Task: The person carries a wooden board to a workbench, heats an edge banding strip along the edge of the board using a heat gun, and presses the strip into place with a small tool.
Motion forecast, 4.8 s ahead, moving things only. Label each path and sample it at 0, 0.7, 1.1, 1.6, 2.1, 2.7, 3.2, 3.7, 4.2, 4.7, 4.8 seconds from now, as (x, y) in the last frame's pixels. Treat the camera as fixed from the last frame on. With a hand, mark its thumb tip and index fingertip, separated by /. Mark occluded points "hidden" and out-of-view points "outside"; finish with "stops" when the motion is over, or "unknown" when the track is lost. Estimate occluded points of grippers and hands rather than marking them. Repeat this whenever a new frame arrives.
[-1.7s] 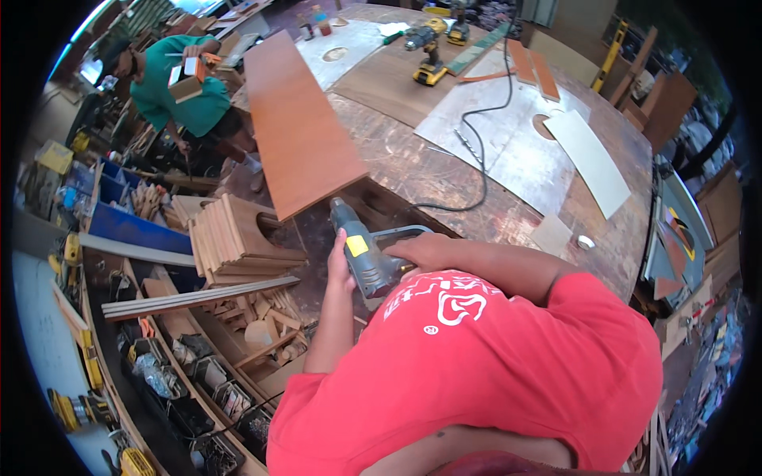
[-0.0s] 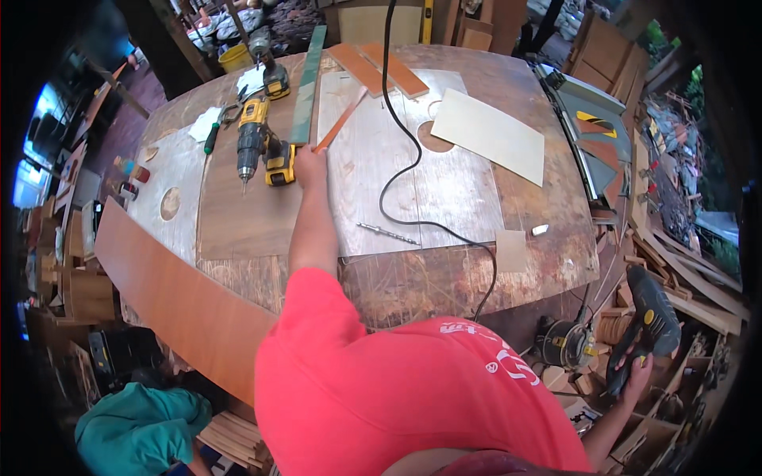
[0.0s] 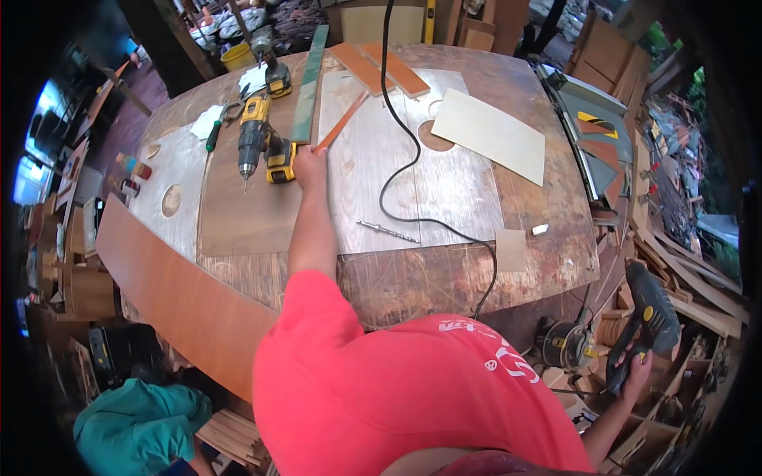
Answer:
dark grey heat gun: (649, 317) (540, 249) (447, 264) (429, 257) (420, 279) (416, 308) (415, 322) (425, 306) (439, 264) (444, 238) (443, 239)
thin brown edge banding strip: (341, 123) (380, 316) (369, 336) (367, 348) stops
left hand: (325, 147)/(316, 146) (346, 325)/(333, 324) (340, 330)/(333, 322) (322, 349)/(328, 333) (317, 360)/(326, 338) (310, 368)/(317, 347) unknown
right hand: (639, 351)/(637, 339) (584, 266)/(550, 252) (483, 276)/(473, 274) (462, 262)/(453, 261) (457, 277)/(455, 280) (457, 304)/(449, 305) (464, 313)/(441, 314) (476, 301)/(449, 300) (487, 260)/(473, 265) (482, 243)/(464, 240) (483, 244)/(464, 241)

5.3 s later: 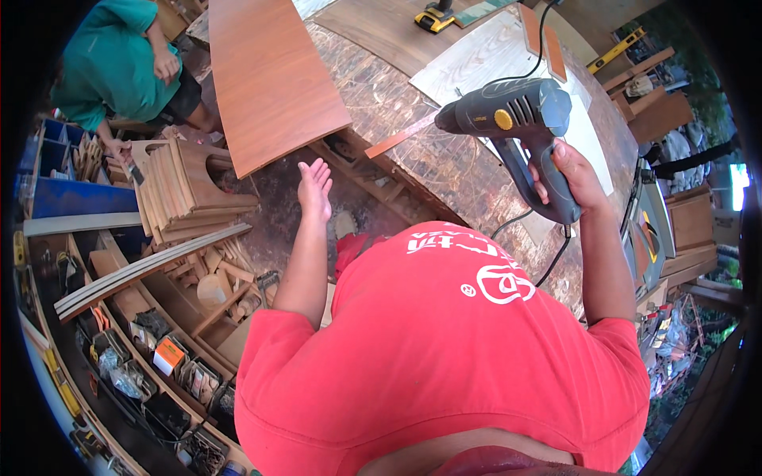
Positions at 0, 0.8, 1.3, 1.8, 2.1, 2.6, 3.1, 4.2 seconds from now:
dark grey heat gun: (517, 123) (500, 139) (537, 120) (542, 121) (544, 121) (506, 147) (530, 128) (572, 155)
thin brown edge banding strip: (405, 133) (405, 133) (405, 133) (405, 133) (405, 133) (405, 133) (405, 133) (442, 126)
right hand: (559, 140)/(534, 149) (558, 156)/(515, 163) (578, 142)/(553, 148) unknown

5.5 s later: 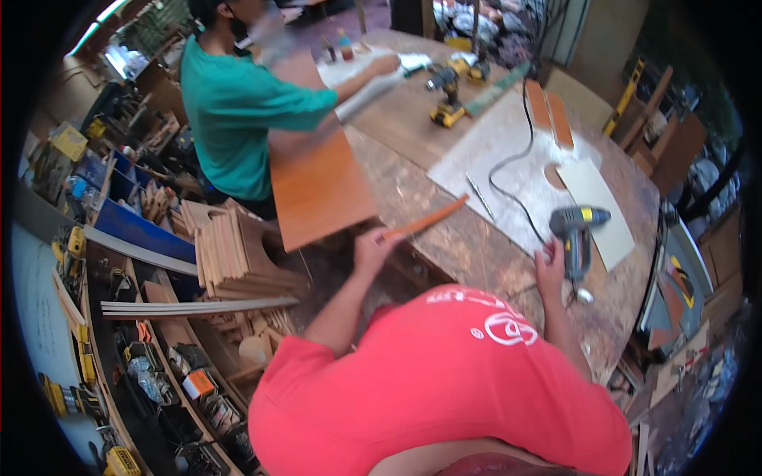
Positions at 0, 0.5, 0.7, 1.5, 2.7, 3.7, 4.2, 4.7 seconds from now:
thin brown edge banding strip: (426, 220) (406, 272) (355, 268) (311, 234) (318, 226) (315, 224) (315, 225) (306, 228)
left hand: (399, 235)/(393, 230) (353, 285)/(353, 282) (327, 282)/(331, 282) (300, 257)/(308, 263) (299, 249)/(309, 255) stops
right hand: (538, 252)/(552, 237) (464, 230)/(458, 221) (435, 232)/(428, 227) (393, 218)/(391, 224) (387, 225)/(392, 221) (387, 217)/(394, 216) stops

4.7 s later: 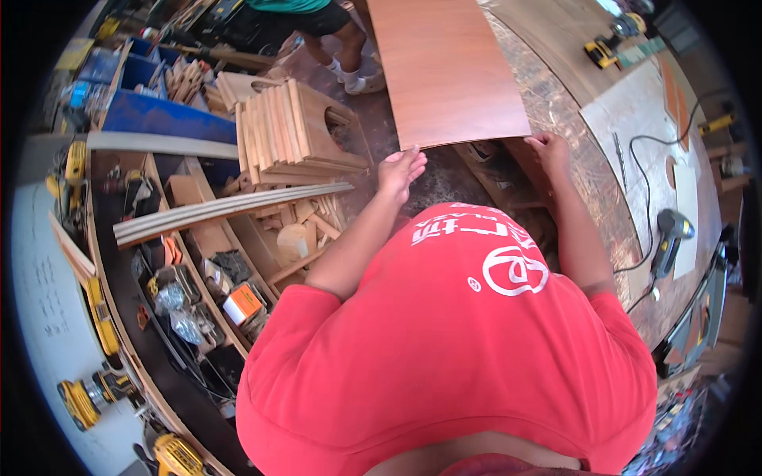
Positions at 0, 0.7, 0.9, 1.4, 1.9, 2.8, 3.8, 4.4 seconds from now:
thin brown edge banding strip: (469, 140) (471, 142) (472, 142) (474, 146) (476, 158) (476, 139) stops
left hand: (414, 144)/(415, 148) (415, 149)/(417, 155) (416, 150)/(417, 156) (422, 161)/(422, 168) (421, 169)/(421, 175) (418, 141)/(418, 148) stops

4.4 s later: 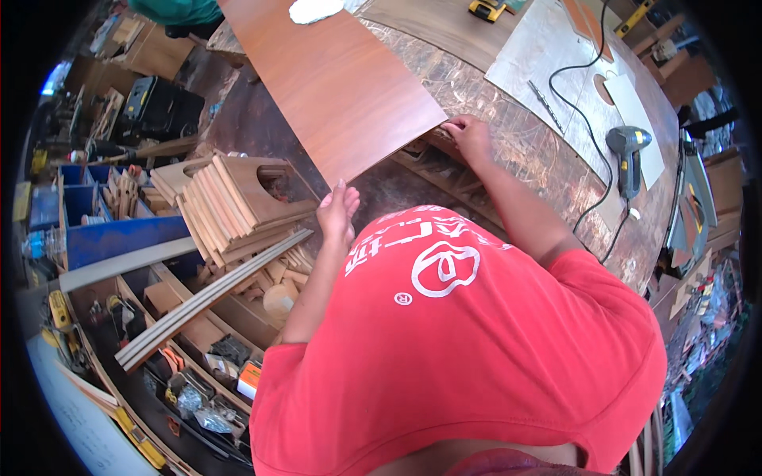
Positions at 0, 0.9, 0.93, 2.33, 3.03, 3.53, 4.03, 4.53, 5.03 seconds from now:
left hand: (341, 179)/(344, 185) (335, 179)/(340, 184) (335, 179)/(340, 184) (317, 186)/(299, 182) (427, 121)/(437, 104) (446, 116)/(458, 110) (453, 118)/(462, 113) stops
right hand: (444, 122)/(450, 122) (442, 122)/(449, 117) (441, 123)/(449, 117) (450, 123)/(453, 111) (446, 125)/(450, 121) (433, 141)/(438, 135) (411, 159)/(419, 158) (358, 198)/(373, 194) (349, 194)/(370, 199)

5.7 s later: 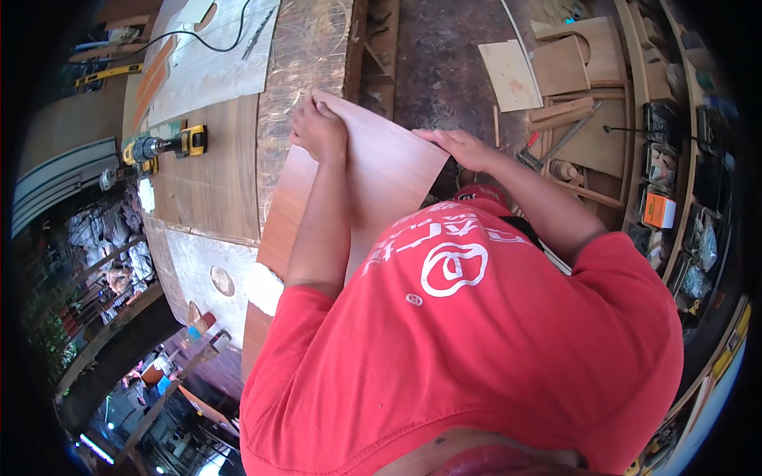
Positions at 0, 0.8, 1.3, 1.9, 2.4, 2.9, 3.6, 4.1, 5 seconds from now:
long metal drill bit: (260, 33) (260, 33) (260, 33) (253, 42) (328, 50) (358, 79) (346, 98) stops
left hand: (322, 101)/(310, 94) (326, 100)/(314, 96) (339, 87)/(320, 86) (316, 113)/(309, 117) (312, 112)/(309, 117) (308, 119)/(306, 124) (311, 120)/(308, 125) (309, 120)/(305, 125) (314, 117)/(312, 123)
right hand: (432, 129)/(414, 128) (410, 119)/(398, 118) (416, 78)/(410, 81) (260, 35)/(255, 35) (331, 54)/(325, 52) (365, 93)/(355, 85) (351, 106)/(339, 100) stops

